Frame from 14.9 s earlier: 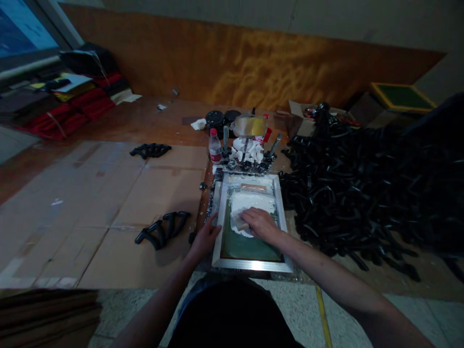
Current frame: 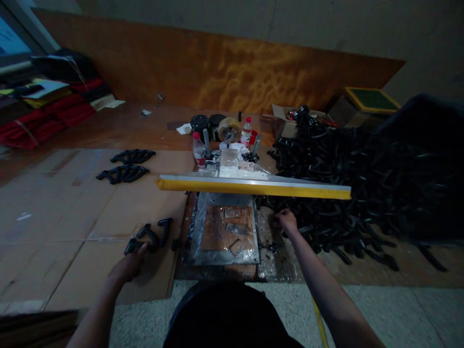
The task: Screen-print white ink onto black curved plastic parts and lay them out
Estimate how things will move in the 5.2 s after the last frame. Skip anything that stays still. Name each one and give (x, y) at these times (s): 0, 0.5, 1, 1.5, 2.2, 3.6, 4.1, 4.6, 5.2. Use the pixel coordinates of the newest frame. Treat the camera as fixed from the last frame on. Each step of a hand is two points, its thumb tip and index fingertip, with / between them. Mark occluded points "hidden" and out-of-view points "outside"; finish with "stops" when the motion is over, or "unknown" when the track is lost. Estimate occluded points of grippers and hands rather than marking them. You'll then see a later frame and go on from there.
hinged aluminium screen-printing frame: (245, 182) (252, 178) (243, 221) (238, 224) (239, 225) (255, 182) (255, 182) (242, 218) (237, 223)
ink-covered squeegee: (229, 160) (229, 160) (229, 160) (225, 215) (223, 196) (233, 159) (233, 159) (233, 159) (225, 228)
black curved plastic handle: (276, 210) (232, 216) hidden hidden hidden hidden (120, 249) stops
black curved plastic handle: hidden hidden hidden hidden hidden (268, 203) (231, 216) hidden hidden
right hand: (276, 212)/(277, 212) (248, 226)/(237, 215) (269, 210)/(268, 208) (232, 218)/(227, 219) (228, 205)/(223, 192) (269, 203)/(269, 200) (248, 222)/(237, 214) (273, 202)/(268, 201) (238, 229)/(231, 229)

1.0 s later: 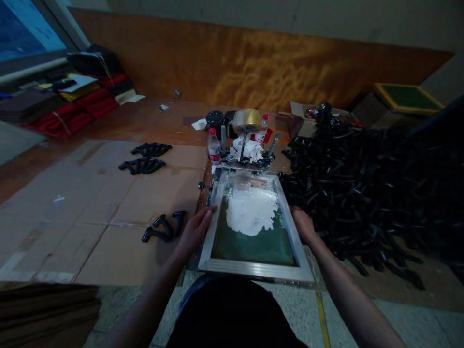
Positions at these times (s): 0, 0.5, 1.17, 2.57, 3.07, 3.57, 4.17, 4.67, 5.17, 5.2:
hinged aluminium screen-printing frame: (254, 220) (248, 222) (249, 223) (270, 182) (270, 182) (255, 217) (248, 221) (249, 223) (273, 177) (273, 179)
ink-covered squeegee: (243, 186) (238, 212) (237, 193) (249, 157) (249, 157) (249, 157) (238, 226) (236, 209) (244, 158) (244, 158)
black curved plastic handle: hidden hidden hidden (280, 204) (244, 214) hidden hidden hidden (243, 219) (243, 219)
left hand: (213, 212)/(217, 209) (218, 223)/(214, 213) (217, 220)/(214, 210) unknown
right hand: (282, 211)/(280, 209) (244, 216)/(240, 217) (241, 202)/(237, 189) (282, 204)/(282, 201) (260, 221)/(249, 213) (287, 204)/(282, 202) (251, 228)/(243, 228) (244, 214)/(236, 206) (276, 199)/(276, 201) (268, 205)/(270, 208)

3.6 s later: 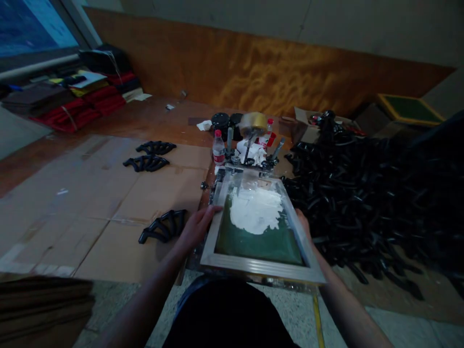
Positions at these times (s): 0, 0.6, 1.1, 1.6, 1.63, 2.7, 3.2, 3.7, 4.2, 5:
hinged aluminium screen-printing frame: (257, 219) (250, 223) (250, 225) (277, 180) (278, 182) (283, 181) (283, 181) (279, 196) (249, 223) (250, 225)
ink-covered squeegee: (248, 183) (241, 226) (241, 210) (253, 161) (253, 161) (253, 161) (253, 161) (253, 161) (245, 193) (240, 202)
black curved plastic handle: hidden hidden hidden (246, 221) (246, 221) (141, 253) (143, 236) (147, 237) stops
black curved plastic handle: hidden hidden hidden hidden hidden (277, 216) (253, 217) (247, 220) hidden hidden
left hand: (215, 206)/(221, 207) (219, 224)/(215, 213) (220, 224)/(215, 212) (212, 172)/(219, 170) (212, 171)/(218, 168) (152, 242)/(165, 243) (162, 229)/(160, 241) (210, 178)/(223, 180) (219, 223)/(215, 212) (220, 222)/(215, 213)
right hand: (290, 208)/(284, 206) (253, 230)/(245, 229) (246, 216)/(239, 207) (278, 202)/(278, 205) (270, 208)/(271, 211) (276, 218)/(278, 213) (263, 221)/(258, 214) (268, 218)/(263, 215) (247, 200)/(247, 192) (245, 211)/(241, 202)

